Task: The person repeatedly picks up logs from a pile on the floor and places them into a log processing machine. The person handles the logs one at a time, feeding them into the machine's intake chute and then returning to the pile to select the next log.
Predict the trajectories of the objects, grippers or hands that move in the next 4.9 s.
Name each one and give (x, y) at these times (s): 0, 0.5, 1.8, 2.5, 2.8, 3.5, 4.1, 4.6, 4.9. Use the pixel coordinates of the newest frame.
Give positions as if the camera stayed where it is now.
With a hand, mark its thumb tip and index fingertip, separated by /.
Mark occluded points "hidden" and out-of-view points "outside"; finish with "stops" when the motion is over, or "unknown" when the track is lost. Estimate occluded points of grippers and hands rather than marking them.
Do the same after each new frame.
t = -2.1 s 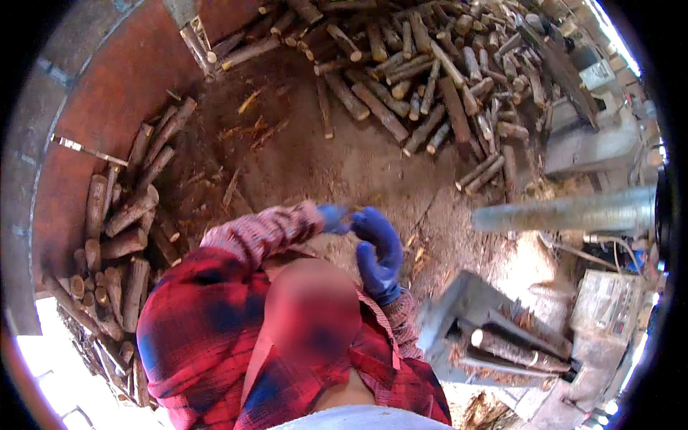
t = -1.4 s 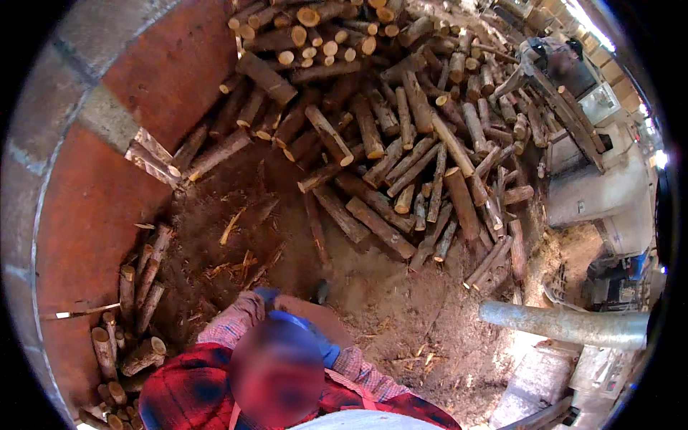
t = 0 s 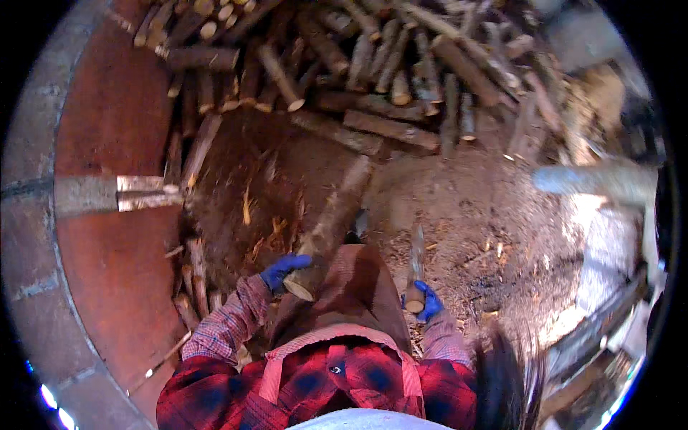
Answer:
thick log with mottled bark: (331, 226) outside outside hidden (572, 422) hidden hidden hidden hidden
slim brown log: (415, 269) (473, 414) (617, 375) stops
left hand: (309, 258)/(323, 257) outside/(541, 399) (534, 416)/(534, 407) outside (541, 376)/(560, 360) (401, 365)/(398, 360) (385, 337)/(381, 338) (375, 351)/(369, 347) (374, 345)/(373, 340)
right hand: (419, 282)/(410, 284) (472, 407)/(473, 401) (543, 410)/(545, 402) outside outside/(541, 415) (476, 424)/(474, 420) outside/(427, 427) stops

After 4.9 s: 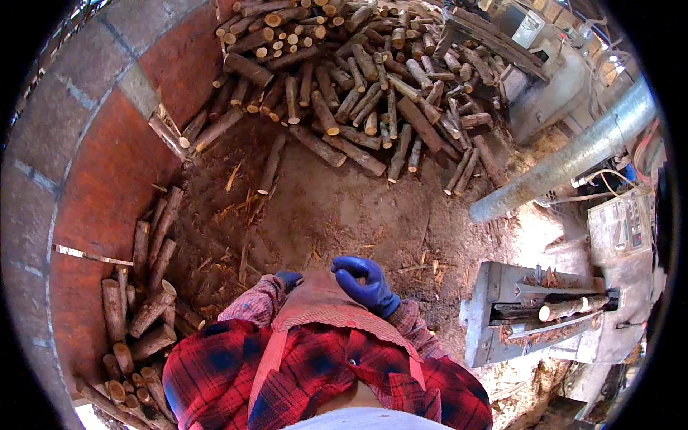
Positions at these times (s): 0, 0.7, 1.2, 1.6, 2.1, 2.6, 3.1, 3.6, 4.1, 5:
smooth grey-brown log: (272, 163) (272, 163) (272, 163) (270, 157) (278, 188) (341, 209) (397, 242) (539, 274) (603, 309) (582, 297)
thick reddish log with orange cut end: (324, 113) (324, 113) (324, 113) (321, 118) (306, 161) (530, 223) (564, 312) (593, 309) stops
left hand: (298, 285)/(299, 282) (283, 257)/(279, 260) (275, 193)/(261, 190) (271, 173)/(260, 174) (277, 195)/(285, 203) (332, 209)/(337, 219) (385, 238)/(386, 251) (509, 311)/(512, 274) (568, 349)/(577, 317) (557, 324)/(584, 297)
right hand: (341, 276)/(338, 263) (314, 211)/(312, 205) (325, 134)/(333, 132) (329, 127)/(331, 126) (322, 178)/(306, 184) (502, 276)/(506, 253) (546, 299)/(558, 315) (540, 295)/(533, 288) (602, 326)/(603, 318) (567, 352)/(582, 336)

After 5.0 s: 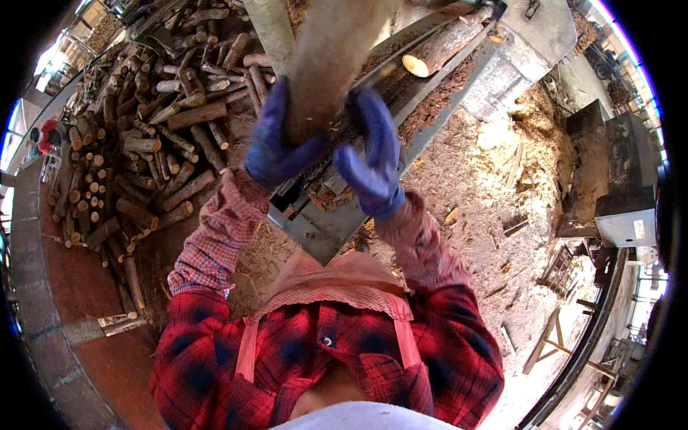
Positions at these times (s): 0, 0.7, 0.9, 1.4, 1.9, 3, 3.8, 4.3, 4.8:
smooth grey-brown log: (333, 59) (386, 77) stops
thin brown log: (253, 95) (253, 95) (253, 95) (253, 95) (253, 95) (245, 105) (218, 89) (233, 91) (241, 70)
slender brown log with pale cut end: (260, 86) (260, 86) (260, 86) (260, 86) (260, 86) (255, 100) (229, 77) (349, 0) (394, 46)
left hand: (320, 135)/(291, 74) (248, 217)/(229, 204) (240, 275)/(234, 278) (240, 264)/(241, 265) (193, 223)/(195, 224) (253, 120)/(253, 126) (226, 111)/(227, 116) (232, 105)/(234, 115) (229, 98)/(238, 105)
right hand: (342, 157)/(370, 94) (248, 254)/(238, 222) (215, 273)/(201, 249) (225, 171)/(232, 148) (244, 153)/(258, 141) (258, 113)/(263, 114) (246, 89)/(246, 98) (313, 40)/(353, 28) (363, 73)/(391, 67)

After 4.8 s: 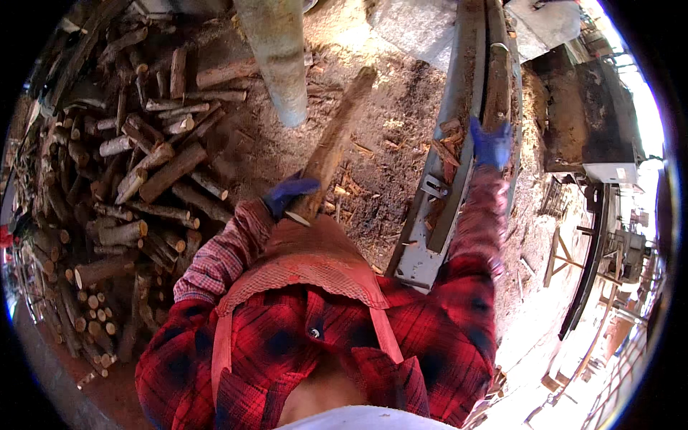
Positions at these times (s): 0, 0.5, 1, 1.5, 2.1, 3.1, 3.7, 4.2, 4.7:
thin brown log: (333, 143) (586, 245) (496, 167) hidden hidden hidden hidden hidden hidden
thick knotty log with rough bark: (202, 202) (202, 202) (202, 202) (202, 202) (202, 202) (176, 194) (250, 245) (308, 230) (507, 151)
slender log with pale patchy bark: (211, 185) (211, 185) (211, 185) (211, 185) (211, 185) (208, 174) (554, 240) (496, 201) (512, 209)
left hand: (316, 184)/(324, 186) (386, 234)/(394, 217) (349, 224)/(343, 210) (261, 190)/(261, 187) (243, 209)/(235, 221) (213, 206)/(227, 198) (247, 219)/(262, 227) (294, 227)/(310, 231) (502, 170)/(504, 132)
right hand: (471, 128)/(497, 123) (549, 246)/(576, 250) (485, 187)/(508, 182) (281, 193)/(280, 174) (234, 186)/(240, 178) (239, 180)/(240, 191) (473, 270)/(502, 262) (458, 240)/(486, 240) (458, 240)/(489, 232)

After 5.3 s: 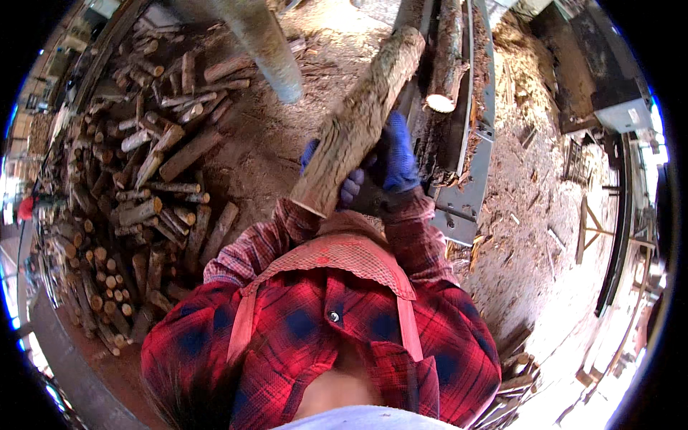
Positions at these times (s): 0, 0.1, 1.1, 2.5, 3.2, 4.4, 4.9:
thick knotty log with rough bark: (358, 121) (349, 148) (495, 143) (451, 166) stops
long reddish-brown log: hidden hidden hidden hidden hidden (209, 295) (224, 288)
long pale tan log: hidden hidden hidden hidden hidden (187, 275) (216, 268)
left hand: (315, 139)/(366, 159) (303, 167)/(345, 172) (419, 206)/(407, 164) (329, 297)/(329, 299) (362, 316)/(371, 315) (262, 285)/(261, 292) (243, 270)/(242, 278)
right hand: (399, 117)/(374, 114) (380, 129)/(350, 122) (479, 153)/(477, 136) (291, 263)/(273, 249) (336, 204)/(330, 187) (218, 265)/(209, 258) (229, 260)/(230, 251)

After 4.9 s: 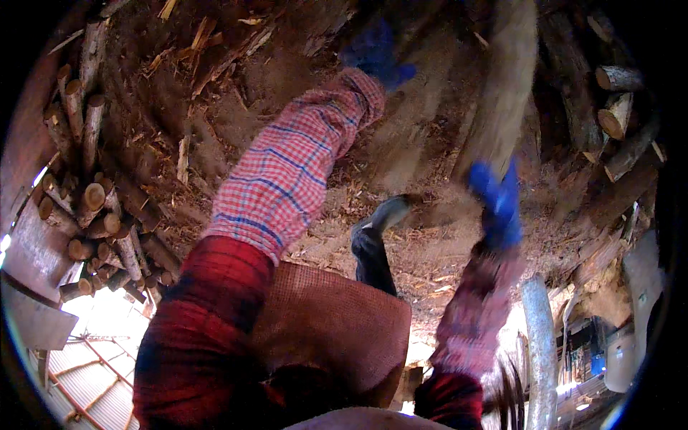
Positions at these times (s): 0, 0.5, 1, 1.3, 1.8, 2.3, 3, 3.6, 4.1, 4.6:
long reddish-brown log: (392, 27) (344, 419) outside outside outside outside outside outside hidden hidden
long pale tan log: (501, 97) (393, 340) outside outside outside outside outside outside outside outside
left hand: (397, 56)/(375, 32) (322, 240)/(326, 215) outside outside outside outside outside outside (291, 408)/(286, 394) (325, 331)/(320, 310)
right hand: (480, 164)/(489, 141) (376, 394)/(372, 359) outside outside outside outside outside outside outside (381, 423)/(396, 406)

